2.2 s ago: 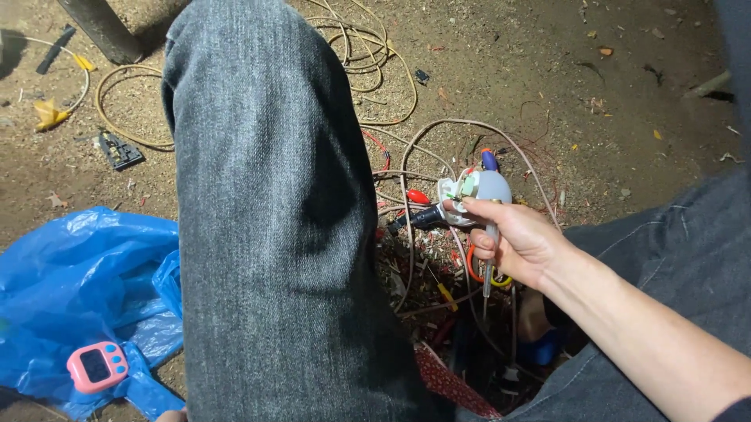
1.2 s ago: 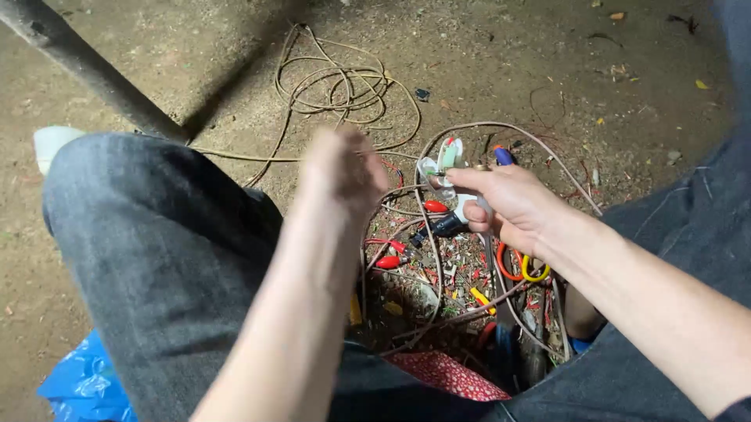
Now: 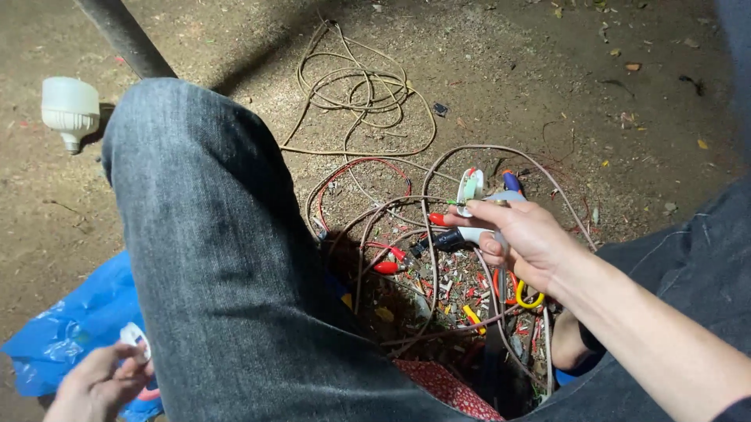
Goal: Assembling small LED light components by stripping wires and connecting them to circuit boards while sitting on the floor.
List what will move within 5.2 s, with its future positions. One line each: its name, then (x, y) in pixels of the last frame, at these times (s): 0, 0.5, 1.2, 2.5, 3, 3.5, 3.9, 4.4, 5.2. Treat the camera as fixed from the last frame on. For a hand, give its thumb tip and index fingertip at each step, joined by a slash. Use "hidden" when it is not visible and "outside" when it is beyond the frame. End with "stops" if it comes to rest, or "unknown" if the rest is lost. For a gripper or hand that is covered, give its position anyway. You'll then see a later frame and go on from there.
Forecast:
white plastic housing with green circuit board: (471, 191) (463, 196) (460, 181) (457, 187) (446, 195) (431, 198) (446, 207) (447, 188) (413, 197)
clear tester screwdriver: (501, 258) (497, 254) (495, 229) (487, 246) (483, 240) (507, 228) (501, 228) (503, 230) (525, 185)
left hand: (130, 373)/(140, 340) (57, 262)/(52, 262) (446, 205)/(440, 202) (428, 202)/(412, 181) (440, 186)/(447, 190) (423, 193)/(424, 187) (442, 194)/(439, 193) (426, 185)/(428, 180) (403, 182)/(407, 186)
right hand: (472, 206)/(460, 210) (466, 211)/(453, 217) (457, 195)/(471, 219) (459, 194)/(457, 214) (450, 209)/(464, 233) (466, 193)/(462, 201) (465, 186)/(463, 183) (470, 180)/(474, 182) (571, 130)/(524, 172)

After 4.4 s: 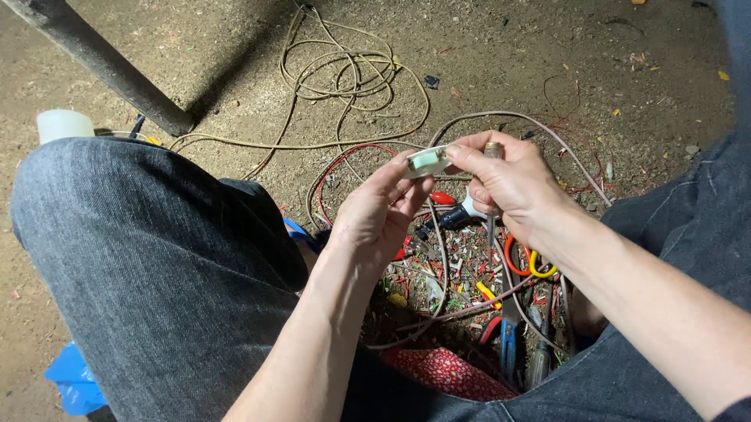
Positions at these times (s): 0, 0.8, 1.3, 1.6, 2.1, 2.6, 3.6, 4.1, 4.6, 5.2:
white plastic housing with green circuit board: (427, 161) (395, 175) (386, 177) (387, 176) (381, 181) (361, 183) (364, 185) (346, 183) (330, 188) (332, 189)
clear tester screwdriver: (493, 197) (510, 144) (464, 147) (461, 157) (431, 162) (409, 169) (407, 177) (391, 183) stops
left hand: (402, 161)/(409, 154) (380, 161)/(387, 164) (371, 172)/(380, 171) (374, 173)/(382, 173) (370, 176)/(374, 176) (348, 178)/(356, 180) (349, 179)/(358, 184) (334, 177)/(341, 184) (314, 185)/(327, 190) (320, 187)/(328, 187)
right hand: (450, 148)/(455, 150) (552, 73)/(508, 129) (476, 120)/(461, 137) (470, 112)/(460, 141) (450, 168)/(443, 158) (429, 177)/(420, 169) (427, 178)/(420, 166) (412, 189)/(409, 187) (400, 187)/(393, 184) (402, 189)/(393, 193)

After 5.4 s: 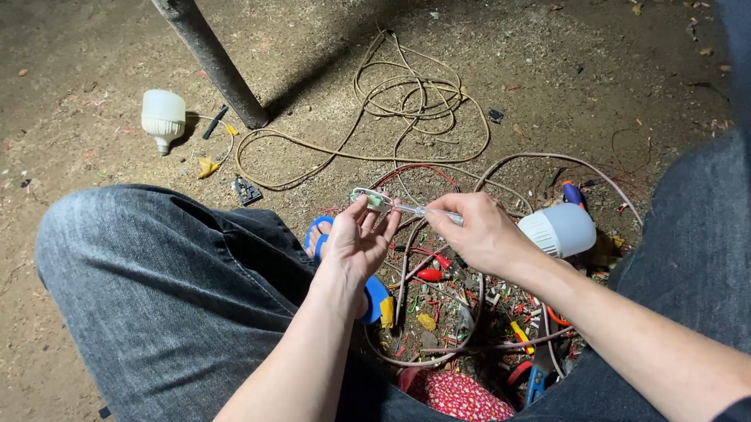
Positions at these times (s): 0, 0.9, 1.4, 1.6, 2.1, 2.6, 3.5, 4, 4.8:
white plastic housing with green circuit board: (372, 200) (372, 201) (374, 201) (376, 201) (377, 204) (378, 206) (383, 207) (421, 199) (426, 202)
clear tester screwdriver: (425, 211) (418, 210) (422, 213) (430, 213) (433, 213) (435, 217) (444, 202) (462, 191) (470, 196)
left hand: (360, 197)/(369, 198) (366, 199)/(361, 207) (374, 199)/(366, 194) (378, 200)/(370, 194) (378, 203)/(369, 198) (377, 203)/(371, 199) (377, 204)/(378, 207) (426, 204)/(419, 188) (433, 208)/(428, 186)
right hand: (433, 216)/(425, 219) (436, 211)/(431, 219) (437, 221)/(434, 220) (442, 216)/(433, 215) (450, 218)/(441, 221) (448, 221)/(442, 213) (442, 219)/(450, 224) (440, 195)/(449, 219) (443, 206)/(468, 218)

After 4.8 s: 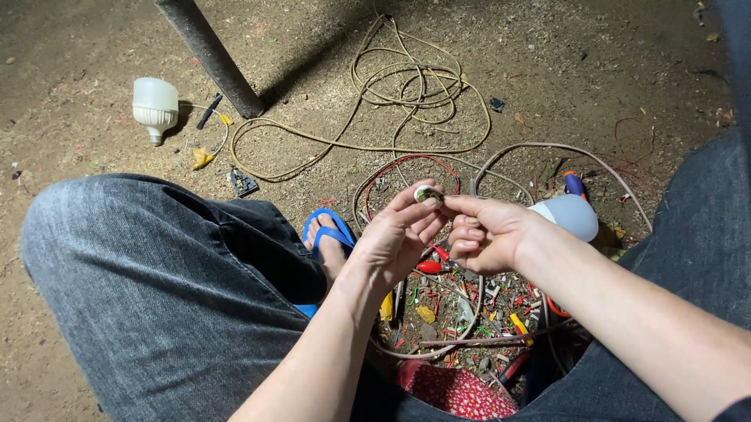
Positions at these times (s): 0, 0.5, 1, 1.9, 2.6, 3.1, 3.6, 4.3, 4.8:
clear tester screwdriver: (473, 190) (471, 190) (469, 189) (464, 191) (460, 191) (458, 189) stops

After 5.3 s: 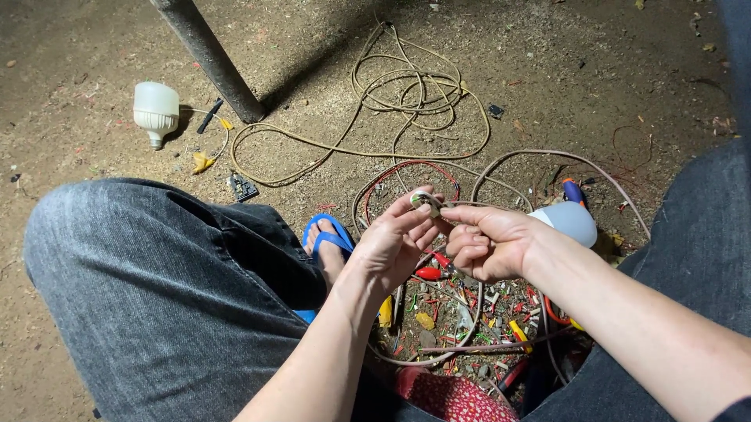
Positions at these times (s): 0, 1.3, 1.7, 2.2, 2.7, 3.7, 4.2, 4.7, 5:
white plastic housing with green circuit board: (426, 203) (425, 198) (425, 198) (425, 198) (424, 197) (423, 203) (416, 199) (410, 186) (402, 191)
clear tester screwdriver: (453, 202) (459, 196) (458, 196) (457, 197) (453, 198) (451, 204) (423, 223) (446, 168) (440, 199)
left hand: (427, 206)/(425, 186) (428, 202)/(427, 182) (428, 203)/(426, 184) (426, 203)/(426, 183) (425, 202)/(424, 184) (423, 207)/(422, 189) (404, 196)/(418, 196) (395, 182)/(407, 180) (391, 186)/(398, 188)
right hand: (445, 214)/(467, 221) (446, 211)/(457, 215) (443, 208)/(466, 215) (445, 208)/(461, 215) (444, 209)/(460, 215) (444, 215)/(447, 220) (411, 241)/(418, 243) (445, 186)/(450, 191) (452, 206)/(447, 215)

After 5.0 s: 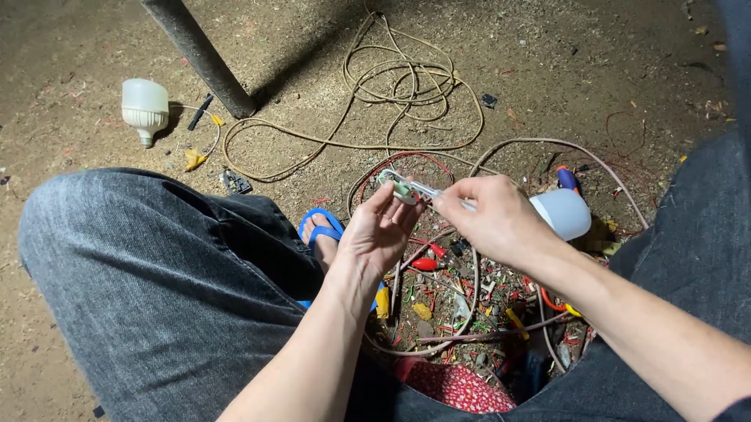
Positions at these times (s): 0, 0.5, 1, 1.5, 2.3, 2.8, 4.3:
white plastic housing with green circuit board: (398, 186) (398, 190) (401, 191) (402, 196) (401, 200) (402, 203) (401, 207)
left hand: (386, 182)/(393, 183) (390, 188)/(392, 185) (396, 189)/(395, 183) (400, 192)/(396, 186) (400, 198)/(396, 190) (399, 200)/(397, 191) (401, 207)/(398, 197)
right hand: (448, 200)/(443, 210) (448, 200)/(442, 212) (450, 201)/(443, 214) (452, 205)/(445, 218) (455, 198)/(444, 230) (454, 209)/(449, 234) (455, 202)/(451, 208)

